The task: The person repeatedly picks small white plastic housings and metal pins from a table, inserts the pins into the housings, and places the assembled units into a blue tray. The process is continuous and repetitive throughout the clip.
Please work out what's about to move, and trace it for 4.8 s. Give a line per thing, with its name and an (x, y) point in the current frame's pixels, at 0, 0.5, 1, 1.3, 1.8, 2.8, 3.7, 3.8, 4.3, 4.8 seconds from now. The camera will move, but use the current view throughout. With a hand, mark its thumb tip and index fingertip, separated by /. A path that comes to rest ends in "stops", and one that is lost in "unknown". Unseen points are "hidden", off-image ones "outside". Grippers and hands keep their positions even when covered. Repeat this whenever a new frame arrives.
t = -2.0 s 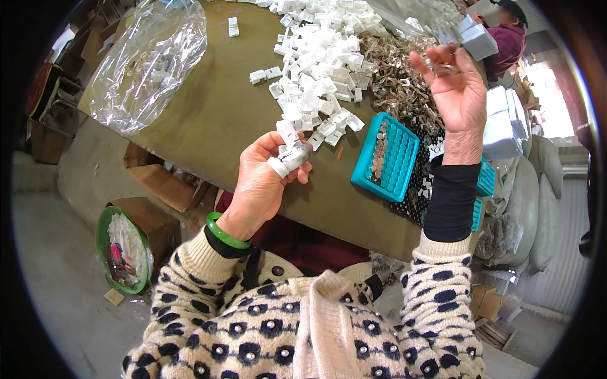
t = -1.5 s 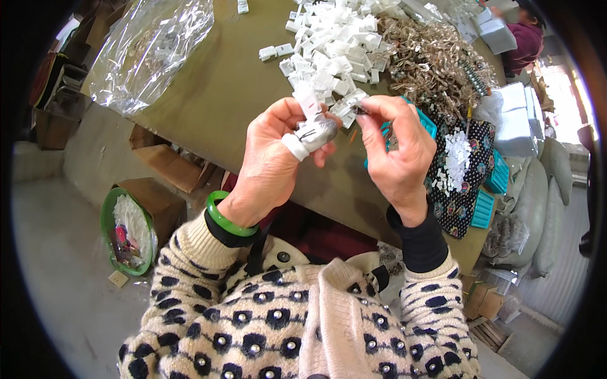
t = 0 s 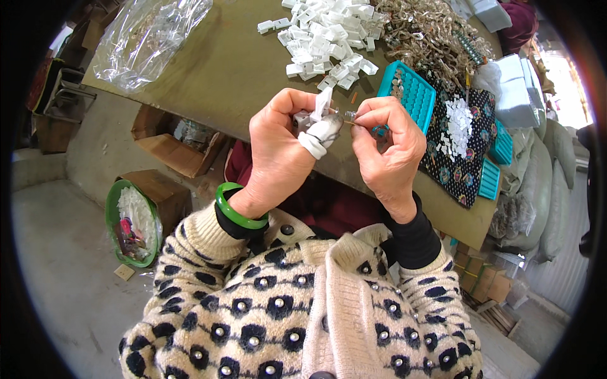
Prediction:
white hinged plastic housing: (323, 101) (313, 94) (323, 98) (339, 101) (354, 104) (336, 106) (359, 111) (365, 118) (356, 122) (344, 113)
white hinged plastic housing: hidden hidden hidden hidden (326, 119) (316, 137) (323, 126) (326, 131) (327, 133) hidden
coiled LED wire with metal contact: (347, 116) (340, 113) (363, 131) (370, 140) (362, 152) (349, 152) (356, 161) (357, 162) (361, 168) (352, 151)
left hand: (335, 121)/(323, 108) (318, 113)/(318, 100) (327, 117)/(333, 95) (334, 120)/(338, 94) (350, 130)/(350, 102) (321, 108)/(332, 106) (349, 132)/(349, 112) (353, 139)/(356, 122) (351, 137)/(355, 123) (345, 124)/(343, 116)
right hand: (360, 122)/(365, 124) (349, 122)/(354, 113) (364, 116)/(364, 112) (371, 122)/(373, 119) (366, 130)/(367, 129) (356, 126)/(363, 122) (362, 130)/(358, 118) (364, 133)/(360, 121) (414, 72)/(415, 75) (402, 83)/(408, 81)

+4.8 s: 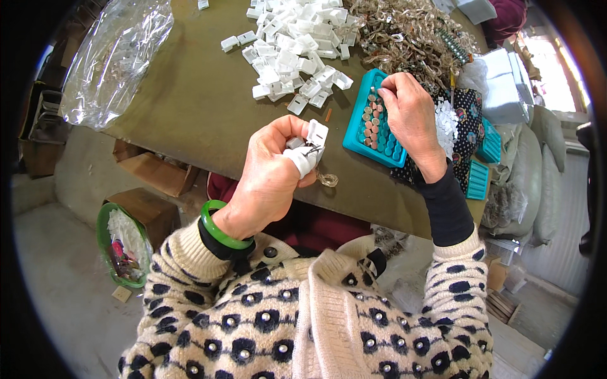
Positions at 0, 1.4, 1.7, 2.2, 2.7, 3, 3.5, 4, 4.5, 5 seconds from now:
white hinged plastic housing: (317, 137) (339, 116) (345, 123) (332, 137) (338, 115) (340, 113) (342, 125) (352, 139) (335, 133) (339, 141)
white hinged plastic housing: hidden (302, 135) (307, 142) hidden hidden hidden hidden (297, 159) hidden hidden
coiled LED wire with metal contact: (327, 178) hidden hidden (331, 193) (349, 167) (350, 159) (343, 176) (347, 182) (337, 174) (340, 176)
silver button battery: (374, 90) (336, 130) (344, 136) hidden hidden hidden hidden hidden hidden hidden
silver button battery: hidden hidden hidden hidden (378, 105) (367, 119) (340, 137) hidden hidden hidden
left hand: (319, 149)/(315, 141) (339, 140)/(336, 119) (341, 149)/(341, 126) (327, 148)/(326, 139) (321, 128)/(334, 108) (322, 128)/(333, 107) (323, 146)/(332, 131) (329, 164)/(336, 145) (313, 145)/(324, 131) (320, 144)/(328, 127)
right hand: (381, 91)/(387, 88) (351, 136)/(347, 127) (357, 138)/(358, 131) (373, 130)/(373, 125) (383, 104)/(385, 101) (374, 123)/(379, 118) (350, 139)/(355, 133) (351, 151)/(350, 127) (349, 125)/(348, 105) (346, 137)/(351, 127)

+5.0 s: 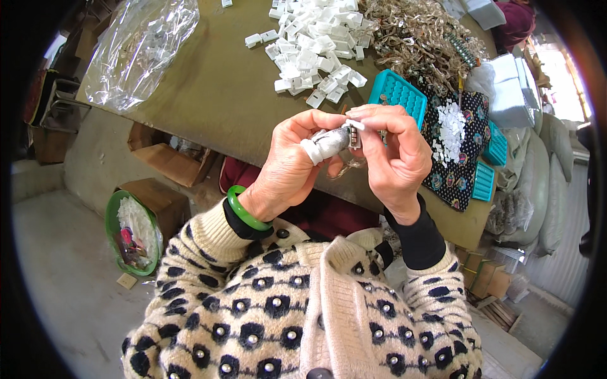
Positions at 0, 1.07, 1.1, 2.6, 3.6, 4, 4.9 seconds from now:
white hinged plastic housing: (354, 132) (350, 133) (349, 133) (353, 156) (347, 146) (342, 138) (338, 110)
coiled LED wire with metal contact: (354, 163) (361, 158) (360, 157) (345, 172) (354, 169) (358, 168) (341, 143)
left hand: (337, 133)/(343, 119) (334, 128)/(340, 121) (332, 126)/(338, 118) (339, 146)/(351, 137) (335, 141)/(345, 131) (330, 131)/(342, 123) (327, 108)/(337, 102)
right hand: (360, 128)/(365, 118) (409, 163)/(418, 150) (427, 155)/(432, 150) (371, 155)/(377, 153) (362, 144)/(366, 139) (367, 118)/(368, 112) (344, 121)/(349, 121)

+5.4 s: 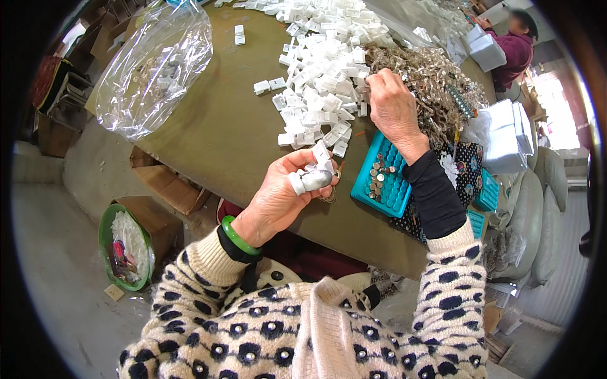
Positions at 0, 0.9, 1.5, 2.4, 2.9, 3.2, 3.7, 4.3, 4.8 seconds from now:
white hinged plastic housing: (322, 154) (309, 155) (311, 171) (325, 181) (332, 188) (340, 187) (332, 189) stops
coiled LED wire with metal contact: hidden (415, 106) (372, 197) (370, 221) (377, 210) (373, 211) (362, 223) (368, 223) (360, 225)
left hand: (322, 168)/(329, 157) (322, 165)/(325, 159) (329, 186)/(327, 175) (344, 202)/(334, 187) (333, 204)/(338, 177) (329, 207)/(338, 181) (323, 206)/(329, 182) (329, 212)/(328, 194) (334, 204)/(328, 190)
right hand: (376, 91)/(373, 84) (412, 89)/(414, 95) (361, 194)/(368, 191) (359, 213)/(365, 210) (361, 206)/(365, 202) (358, 208)/(361, 202) (361, 210)/(366, 207) (344, 213)/(347, 210) (349, 210)/(353, 210)

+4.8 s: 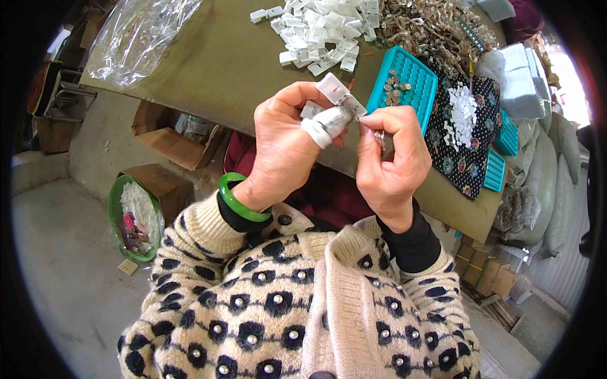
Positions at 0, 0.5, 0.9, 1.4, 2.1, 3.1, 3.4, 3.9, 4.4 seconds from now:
white hinged plastic housing: (311, 111) hidden hidden hidden hidden (326, 97) (323, 99) (330, 115) (325, 118)
white hinged plastic housing: (341, 96) (337, 93) (340, 90) (357, 123) (340, 104) (357, 83) (355, 85) (366, 98) (357, 106)
coiled LED wire with metal contact: (378, 138) (372, 124) (357, 117) (338, 108) (343, 144) (364, 122) (362, 129) (359, 141) (356, 153)
silver button battery: hidden hidden hidden hidden hidden (395, 82) (385, 85) (362, 107) hidden
left hand: (346, 114)/(338, 100) (334, 101)/(342, 92) (339, 106)/(341, 88) (349, 139)/(353, 121) (343, 113)/(338, 104) (351, 97)/(354, 80) (353, 102)/(353, 84) (361, 123)/(363, 100) (350, 123)/(349, 113)
right hand: (364, 123)/(369, 118) (360, 122)/(363, 115) (363, 128)/(360, 108) (358, 138)/(350, 121) (411, 93)/(414, 87) (401, 80)/(406, 76) (392, 88)/(396, 86) (376, 115)/(373, 103) (393, 114)/(392, 105)

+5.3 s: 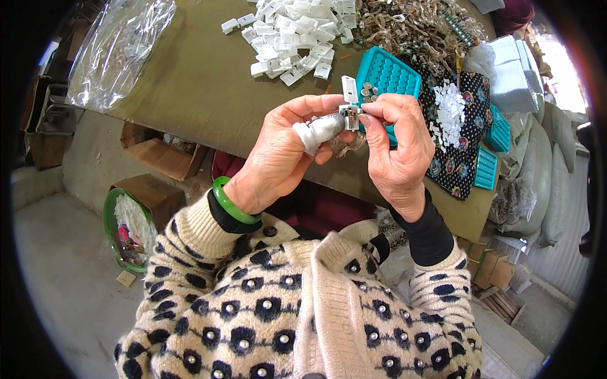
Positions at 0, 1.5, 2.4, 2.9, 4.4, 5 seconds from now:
white hinged plastic housing: (350, 103) (334, 111) (351, 133) (341, 149) (349, 145) (330, 151)
coiled LED wire with metal contact: (349, 143) (327, 153) (343, 170) hidden (344, 179) hidden
left hand: (327, 113)/(340, 99) (307, 121)/(320, 108) (324, 129)/(335, 119) (316, 142)/(330, 137) (334, 132)/(351, 125) (321, 144)/(330, 136)
right hand: (363, 115)/(370, 108) (349, 102)/(348, 85) (341, 145)/(349, 120) (334, 149)/(343, 127) (359, 145)/(365, 141) (349, 154)/(344, 152)

